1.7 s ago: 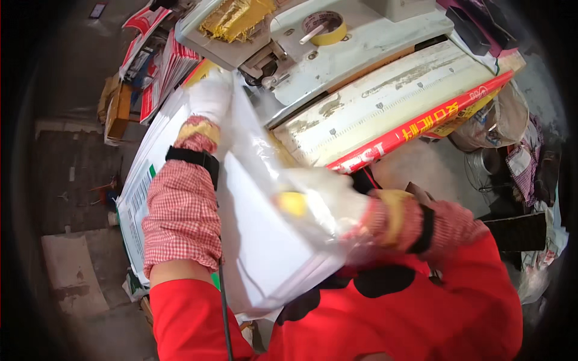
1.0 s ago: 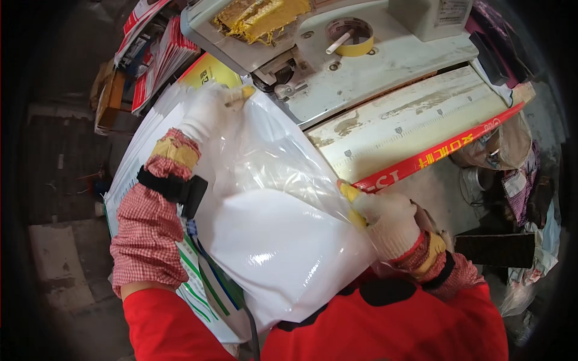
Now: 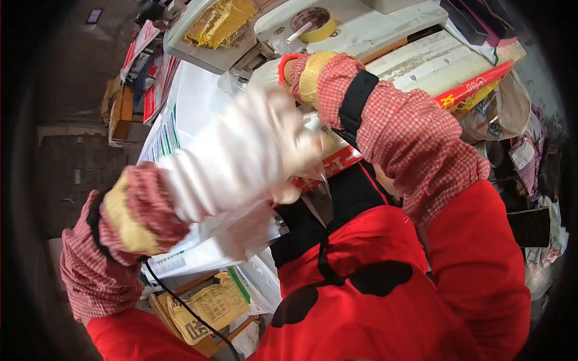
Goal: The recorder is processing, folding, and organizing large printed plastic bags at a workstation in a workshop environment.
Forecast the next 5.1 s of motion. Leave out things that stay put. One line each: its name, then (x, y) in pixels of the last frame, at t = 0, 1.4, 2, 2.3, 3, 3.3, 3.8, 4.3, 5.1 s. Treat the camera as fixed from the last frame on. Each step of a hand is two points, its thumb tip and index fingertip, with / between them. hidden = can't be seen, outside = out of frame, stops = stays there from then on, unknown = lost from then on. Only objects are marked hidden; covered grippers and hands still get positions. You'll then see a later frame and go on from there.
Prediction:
white printed plastic bag with clear liner: (203, 113) (204, 171) (196, 145) (194, 174) (187, 171) (200, 174) (197, 155) (197, 162) (154, 111)
left hand: (283, 165)/(289, 145) (292, 270)/(282, 258) (228, 282)/(212, 252) (225, 286)/(221, 280) (236, 274)/(233, 255) (299, 272)/(290, 260) (278, 263)/(276, 244) (189, 153)/(190, 131) (205, 110)/(203, 109)
right hand: (262, 111)/(259, 104) (247, 140)/(255, 129) (275, 103)/(284, 108) (263, 107)/(273, 113) (259, 100)/(265, 118) (261, 97)/(250, 120) (251, 106)/(245, 118) (251, 160)/(251, 157) (229, 139)/(228, 115)

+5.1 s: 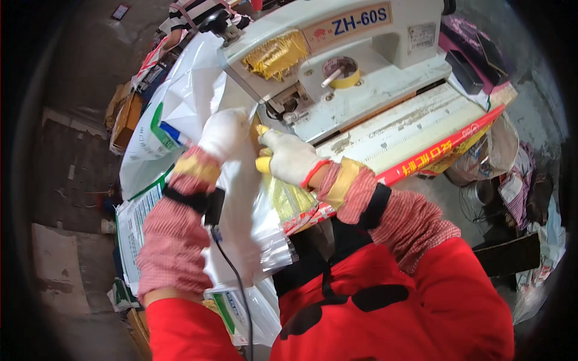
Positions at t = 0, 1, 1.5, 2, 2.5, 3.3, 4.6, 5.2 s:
white printed plastic bag with clear liner: (194, 113) (97, 157) (214, 231) (194, 263) (201, 265) (204, 287) (214, 314) (201, 333)
left hand: (244, 126)/(241, 124) (68, 191)/(53, 177) (163, 283)/(162, 275) (198, 313)/(200, 304) (195, 313)/(203, 305) (239, 339)/(243, 329) (213, 349)/(215, 343) outside/(246, 360)
right hand: (263, 159)/(264, 136) (271, 99)/(272, 82) (280, 303)/(271, 304) (257, 250)/(244, 231) (284, 200)/(294, 188) (273, 231)/(262, 228) (275, 206)/(281, 191) (209, 295)/(202, 288)

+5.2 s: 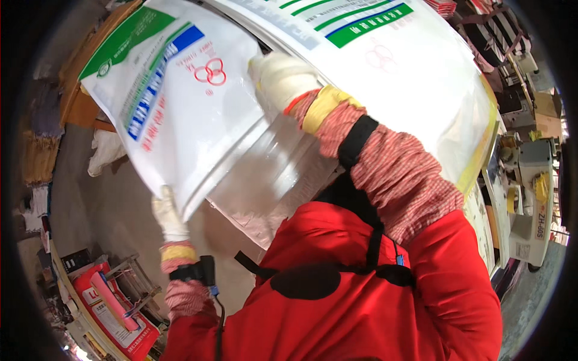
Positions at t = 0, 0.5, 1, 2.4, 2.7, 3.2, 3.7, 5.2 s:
white printed plastic bag with clear liner: (185, 104) (240, 142) (243, 135) (290, 185) stops
white printed plastic bag with clear liner: (379, 54) (379, 54) (379, 54) (412, 49) (422, 53) (403, 34) (406, 52) (383, 32)
left hand: (166, 186)/(168, 183) (234, 211)/(236, 210) (220, 192)/(222, 195) (441, 135)/(443, 133) (452, 120)/(457, 121) (465, 109)/(462, 97) (476, 58)/(473, 52) (515, 40)/(514, 37)
right hand: (268, 87)/(269, 72) (299, 135)/(296, 124) (287, 137)/(278, 124) (482, 126)/(464, 136) (491, 141)/(465, 151) (481, 93)/(467, 93) (463, 112)/(460, 100) (384, 80)/(377, 73)

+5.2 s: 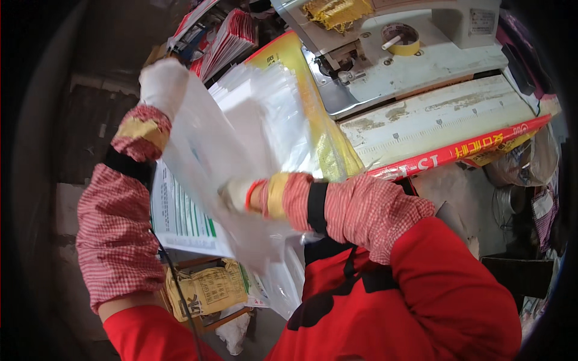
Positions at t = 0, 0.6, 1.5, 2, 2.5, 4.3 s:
white printed plastic bag with clear liner: (212, 176) (275, 176) (266, 186) (315, 186) (316, 179) (283, 131)
left hand: (176, 72)/(175, 70) (217, 14)/(213, 17) (228, 37)/(223, 31) (306, 71)/(308, 67) (316, 84)/(318, 80) (280, 224)/(264, 207)
right hand: (229, 215)/(231, 207) (343, 177)/(347, 160) (290, 160)/(290, 143) (392, 180)/(390, 171) (402, 190)/(401, 169) (342, 111)/(340, 102)

